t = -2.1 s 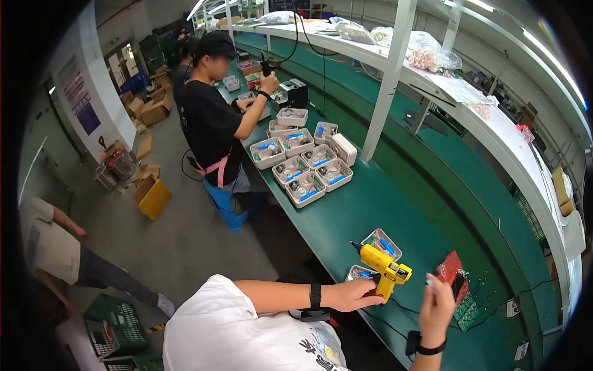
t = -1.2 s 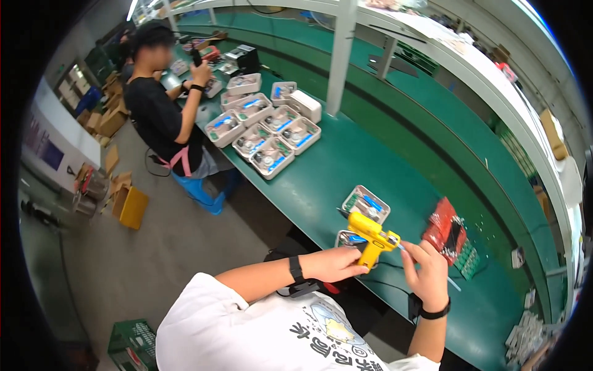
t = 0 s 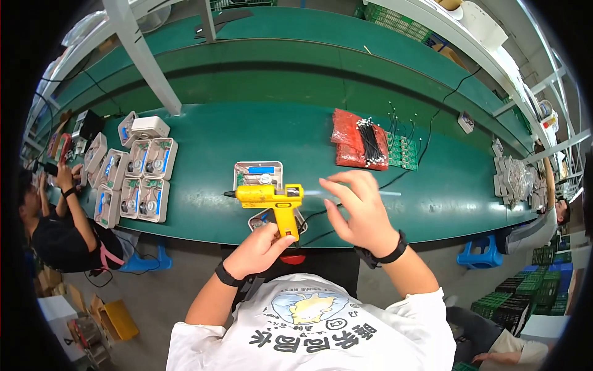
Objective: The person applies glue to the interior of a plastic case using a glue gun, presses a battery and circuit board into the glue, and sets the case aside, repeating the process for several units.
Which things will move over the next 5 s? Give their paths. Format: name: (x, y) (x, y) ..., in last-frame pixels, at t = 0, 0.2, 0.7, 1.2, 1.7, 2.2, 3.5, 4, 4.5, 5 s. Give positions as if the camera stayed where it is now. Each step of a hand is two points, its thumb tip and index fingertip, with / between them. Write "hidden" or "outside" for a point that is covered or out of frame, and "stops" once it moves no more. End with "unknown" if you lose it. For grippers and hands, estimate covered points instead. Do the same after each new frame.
yellow glue gun: (274, 199) (268, 204) (348, 195) (332, 215) (328, 210) (330, 217) (346, 208) (352, 210) (348, 208) (347, 211)
long translucent glue stick: (350, 193) (355, 172) (409, 205) (397, 217) (402, 209) (404, 219) (400, 217) (401, 226) stops
white plastic case with electronics: (269, 223) (269, 223) (276, 222) (275, 222) hidden hidden (209, 192) (242, 83) stops
white plastic case with electronics: (258, 176) (258, 176) (258, 176) (258, 176) (258, 176) (258, 176) (258, 176) (258, 176) (273, 218) (280, 221)
blue cylindrical battery: (261, 170) (261, 170) (261, 170) (261, 170) (261, 170) (261, 170) (261, 170) (261, 170) (276, 205) (282, 207)
left hand: (292, 239)/(289, 236) (297, 238)/(294, 234) (279, 238)/(260, 217) (274, 247)/(267, 224) unknown
right hand: (331, 206)/(325, 191) (315, 232)/(313, 213) (345, 209)/(338, 197) (327, 224)/(324, 218) (323, 221)/(326, 220) (326, 229)/(330, 226) (340, 216)/(334, 208) stops

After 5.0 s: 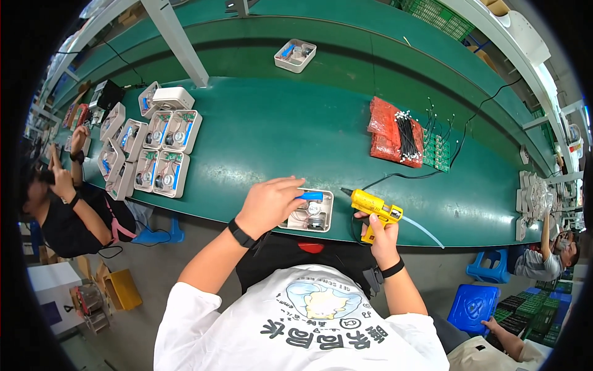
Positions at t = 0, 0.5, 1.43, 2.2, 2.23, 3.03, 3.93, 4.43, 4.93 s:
yellow glue gun: (375, 208) (328, 202) (356, 207) (355, 203) (355, 203) (358, 214) (328, 199) (379, 202) (384, 197)
long translucent glue stick: (424, 229) (414, 210) (430, 227) (430, 219) (432, 221) (435, 239) (411, 223) (428, 233) (427, 229)
white plastic case with electronics: (306, 210) (307, 209) (306, 209) (306, 208) (306, 207) (305, 206) (297, 202) (261, 116) (397, 71)
blue cylindrical battery: (310, 196) (287, 175) (308, 196) (313, 196) (313, 196) (315, 197) (302, 195) (282, 109) (323, 50)
left hand: (302, 197)/(299, 193) (285, 187)/(281, 177) (297, 198)/(295, 192) (300, 194)/(301, 187) (301, 194)/(302, 188) (302, 194)/(303, 188) (280, 198)/(292, 183) (256, 148)/(253, 130) (172, 151)/(174, 147)
right hand: (371, 214)/(365, 204) (323, 213)/(323, 208) (347, 216)/(349, 209) (347, 214)/(348, 205) (348, 214)/(349, 206) (351, 222)/(353, 212) (324, 212)/(325, 202) (373, 206)/(369, 197) (379, 202)/(372, 202)

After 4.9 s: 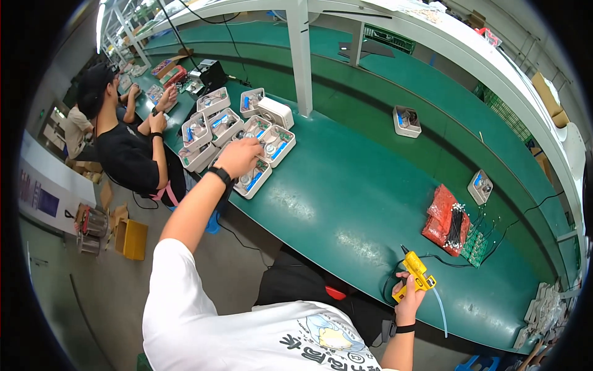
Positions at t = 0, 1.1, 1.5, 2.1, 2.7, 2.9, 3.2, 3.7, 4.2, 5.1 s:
yellow glue gun: (417, 273) (413, 275) (415, 276) (390, 272) (403, 279) (405, 282) (404, 282) (407, 280) (406, 280) (416, 274)
long translucent glue stick: (442, 311) (438, 313) (438, 315) (445, 305) (453, 312) (449, 323) (449, 320) (451, 318) (452, 321) (472, 291)
white plastic case with electronics: (275, 145) (364, 247) (361, 247) (372, 266) stops
white plastic case with electronics: (252, 177) (317, 225) stops
blue cylindrical battery: (279, 149) (372, 239) (368, 239) (366, 236) (374, 249) (379, 252) (379, 254) stops
blue cylindrical battery: (254, 181) (321, 215) stops
left hand: (255, 158)/(258, 156) (363, 233)/(358, 229) (360, 239)/(361, 233) (363, 247)/(361, 234) (368, 253)/(371, 241) (370, 254)/(378, 245) (371, 256)/(376, 249) (368, 251)/(370, 246) (369, 253)/(375, 246) (373, 254)/(378, 250)
right hand: (411, 276)/(406, 274) (406, 278)/(400, 275) (406, 278)/(402, 273) (384, 278)/(383, 272) (393, 284)/(393, 279) (396, 285)/(398, 281) (394, 287)/(396, 282) (397, 285)/(397, 278) (397, 287)/(400, 279) (411, 276)/(404, 276)

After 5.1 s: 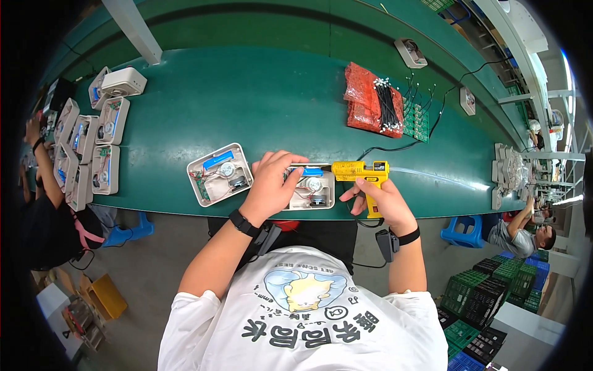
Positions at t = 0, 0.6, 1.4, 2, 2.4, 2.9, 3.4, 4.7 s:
yellow glue gun: (362, 174) (362, 178) (360, 185) (337, 180) (377, 176) (379, 176) (380, 177) (305, 187)
long translucent glue stick: (438, 176) (443, 195) (440, 207) (422, 198) (430, 207) (420, 213) (418, 216) (395, 199)
white plastic case with electronics: (309, 187) (306, 187) (311, 187) (312, 187) (306, 154) (414, 50) stops
white plastic case with electronics: (220, 174) (220, 174) (220, 174) (220, 174) (220, 174) (221, 170) (285, 193) (286, 194)
blue cylindrical battery: (312, 172) (311, 172) (307, 172) (299, 171) (290, 137) hidden hidden hidden
blue cylindrical battery: (218, 160) (218, 160) (218, 160) (218, 160) (218, 160) (213, 158) (288, 178) (257, 153)
left hand: (300, 171)/(304, 163) (301, 172)/(304, 164) (290, 176)/(301, 160) (283, 183)/(297, 160) (274, 157)/(275, 132) (236, 197)/(211, 145) (274, 190)/(274, 173) (256, 165)/(255, 156)
right hand: (357, 179)/(348, 180) (353, 186)/(352, 183) (349, 195)/(345, 192) (328, 192)/(323, 185) (364, 184)/(351, 181) (374, 179)/(364, 182) (375, 184)/(365, 184) (300, 200)/(294, 193)

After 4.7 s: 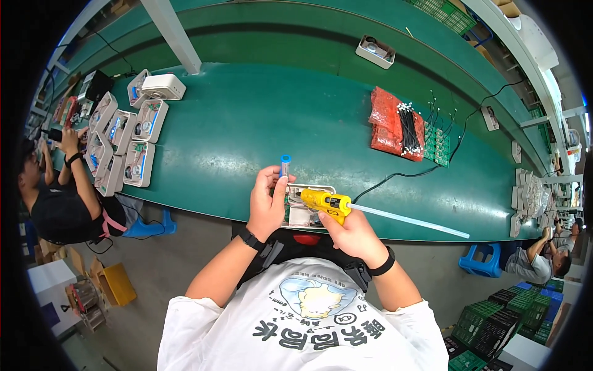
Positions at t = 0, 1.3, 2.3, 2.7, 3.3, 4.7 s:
yellow glue gun: (327, 203) (361, 209) (359, 214) (343, 211) (333, 202) (377, 195)
long translucent glue stick: (410, 220) (429, 230) (431, 233) (421, 231) (416, 222) (423, 233)
white plastic case with electronics: (309, 208) (308, 208) (310, 208) (311, 208) (312, 206) (331, 44)
white plastic case with electronics: (149, 121) (149, 121) (149, 121) (149, 121) (149, 121) (171, 130)
white plastic case with electronics: (139, 163) (139, 163) (139, 163) (139, 163) (139, 163) (194, 174)
blue cylindrical battery: (284, 167) (311, 193) (316, 193) (312, 193) (303, 192) (324, 39)
blue cylindrical battery: (153, 123) (153, 123) (153, 123) (153, 123) (153, 123) (176, 127)
left hand: (283, 178)/(283, 170) (301, 191)/(297, 185) (302, 192)/(303, 187) (290, 198)/(301, 185) (283, 197)/(296, 182) (182, 153)/(179, 151)
right hand: (321, 214)/(316, 208) (353, 217)/(346, 213) (350, 224)/(347, 221) (336, 219)/(331, 216) (327, 214)/(323, 212) (372, 202)/(366, 204)

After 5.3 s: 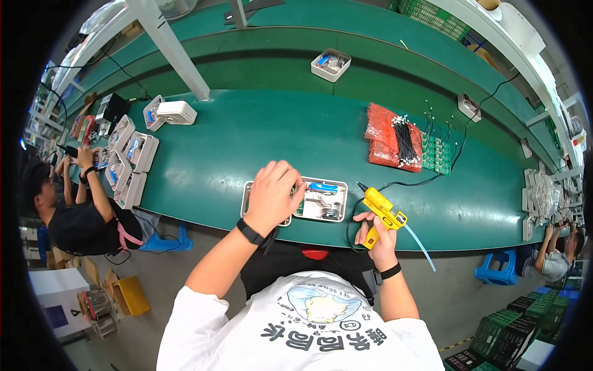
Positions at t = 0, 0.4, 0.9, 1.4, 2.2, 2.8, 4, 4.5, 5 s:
yellow glue gun: (383, 211) (384, 210) (392, 223) (403, 221) (368, 225) (354, 221) (384, 233) (380, 226) (383, 232)
long translucent glue stick: (422, 246) (421, 246) (430, 257) (445, 248) (436, 244) (424, 245) (448, 253) stops
white plastic case with electronics: (322, 199) (322, 199) (333, 222) (334, 225) stops
blue cylindrical battery: (323, 187) (323, 187) (336, 210) (338, 212) (329, 199) (319, 199) (345, 211) stops
left hand: (301, 186)/(295, 184) (315, 191)/(313, 185) (325, 214)/(323, 208) (326, 216)/(324, 209) (327, 208)/(322, 195) (320, 210)/(315, 195) (331, 212)/(332, 204) (329, 208)/(333, 200) (328, 211)/(333, 205)
right hand: (376, 217)/(368, 218) (378, 217)/(370, 216) (387, 230)/(378, 227) (399, 229)/(390, 231) (362, 234)/(355, 232) (346, 230)/(345, 232) (377, 239)/(372, 236) (371, 235)/(367, 234) (374, 239)/(371, 240)

